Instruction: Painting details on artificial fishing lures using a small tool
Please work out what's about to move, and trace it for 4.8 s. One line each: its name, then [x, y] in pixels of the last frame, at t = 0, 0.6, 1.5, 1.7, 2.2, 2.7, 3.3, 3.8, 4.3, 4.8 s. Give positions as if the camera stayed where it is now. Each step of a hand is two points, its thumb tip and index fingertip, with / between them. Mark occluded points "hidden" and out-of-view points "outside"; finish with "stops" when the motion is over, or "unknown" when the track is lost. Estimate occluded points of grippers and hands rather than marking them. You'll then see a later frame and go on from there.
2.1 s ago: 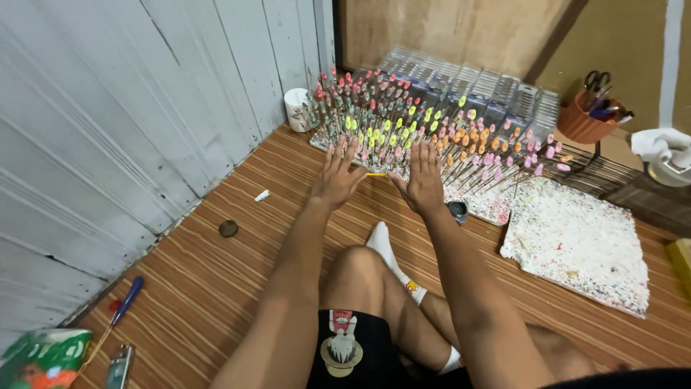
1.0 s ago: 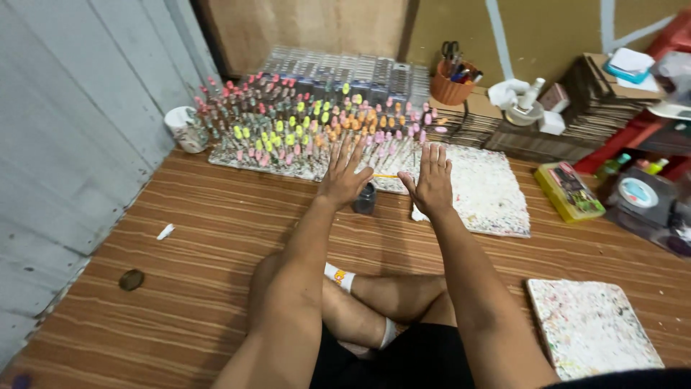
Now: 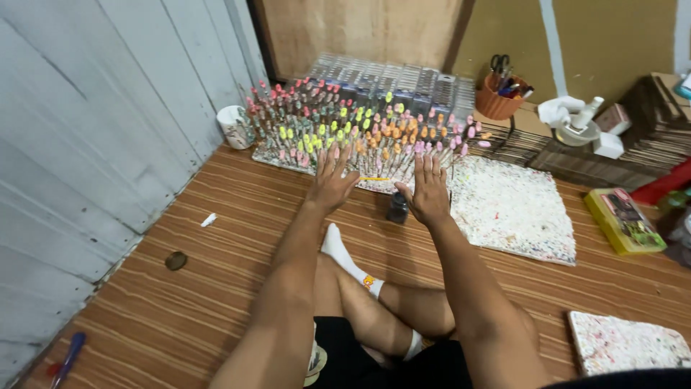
thin yellow paintbrush: [376, 179] [376, 195] [417, 240] [416, 243] [433, 245] hidden hidden hidden [444, 245] [435, 231]
left hand: [360, 177]/[354, 173] [370, 196]/[370, 194] [405, 240]/[405, 237] [404, 239]/[405, 241] [392, 243]/[388, 253] [391, 242]/[386, 239] [390, 242]/[383, 213] [391, 253]/[377, 253] [390, 241]/[398, 234] [415, 229]/[417, 230]
right hand: [394, 186]/[417, 154] [383, 196]/[384, 180] [428, 245]/[429, 241] [429, 244]/[428, 247] [443, 244]/[447, 250] [454, 237]/[454, 242] [442, 239]/[452, 223] [439, 239]/[440, 234] [438, 238]/[424, 246] [439, 221]/[428, 228]

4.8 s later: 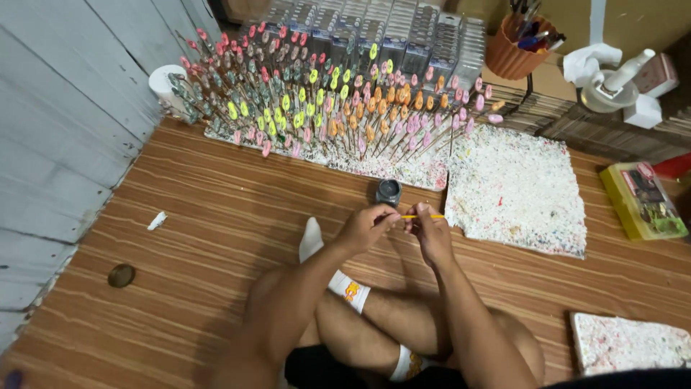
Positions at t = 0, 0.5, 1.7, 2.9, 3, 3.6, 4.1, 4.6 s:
thin yellow paintbrush: [419, 217] [406, 197] [406, 202] [402, 224] [404, 223] [415, 222] [390, 192] [400, 170]
left hand: [395, 218]/[397, 218] [386, 199]/[388, 197] [389, 202]/[391, 202] [389, 230]/[390, 225] [389, 230]/[391, 225] [408, 227]/[412, 222] [380, 199]/[384, 196] [394, 176]/[397, 171]
right hand: [423, 203]/[410, 211] [412, 200]/[408, 193] [412, 203]/[408, 199] [413, 224]/[406, 218] [416, 225]/[410, 218] [420, 223]/[415, 219] [430, 200]/[429, 199] [442, 161]/[445, 155]

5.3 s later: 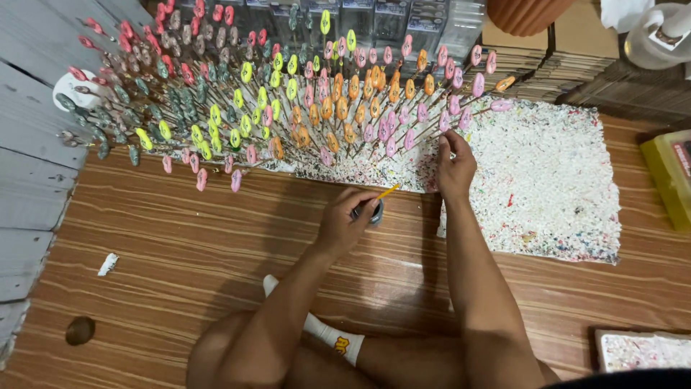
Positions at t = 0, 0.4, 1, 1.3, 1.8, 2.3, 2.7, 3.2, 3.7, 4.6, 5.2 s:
pink lure on a stick: [501, 105] [501, 105] [501, 105] [501, 105] [501, 105] [501, 105] [501, 105] [501, 105] [499, 106] [518, 102] [508, 97]
right hand: [443, 140]/[444, 132] [447, 137]/[444, 133] [452, 133]/[445, 132] [449, 131]/[442, 132] [450, 130]/[442, 130] [446, 131]/[440, 128] [442, 131]/[436, 131] [449, 134]/[450, 130] [455, 122]/[457, 119] [469, 114]/[466, 114] [463, 111]/[459, 111]

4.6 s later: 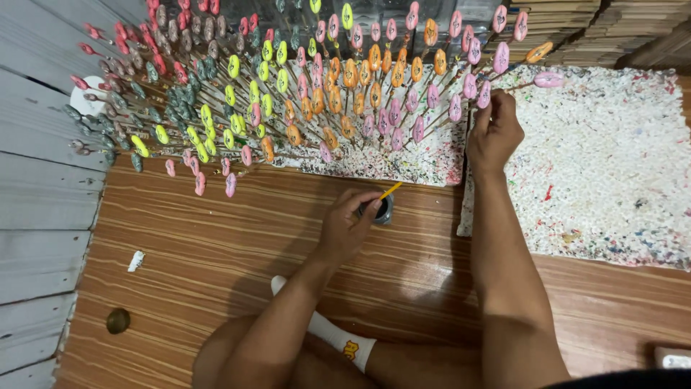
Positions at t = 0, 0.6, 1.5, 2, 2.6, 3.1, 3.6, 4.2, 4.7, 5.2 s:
pink lure on a stick: [548, 80] [536, 74] [524, 82] [518, 89] [518, 89] [527, 94] [553, 80] [537, 75] [518, 77] [524, 75]
right hand: [491, 97]/[488, 96] [483, 94]/[479, 94] [475, 100]/[476, 94] [468, 117]/[473, 108] [469, 114]/[473, 102] [470, 107]/[464, 103] [485, 100]/[475, 99] [477, 102]/[469, 105] [465, 104]/[460, 108] [467, 105]/[460, 105]

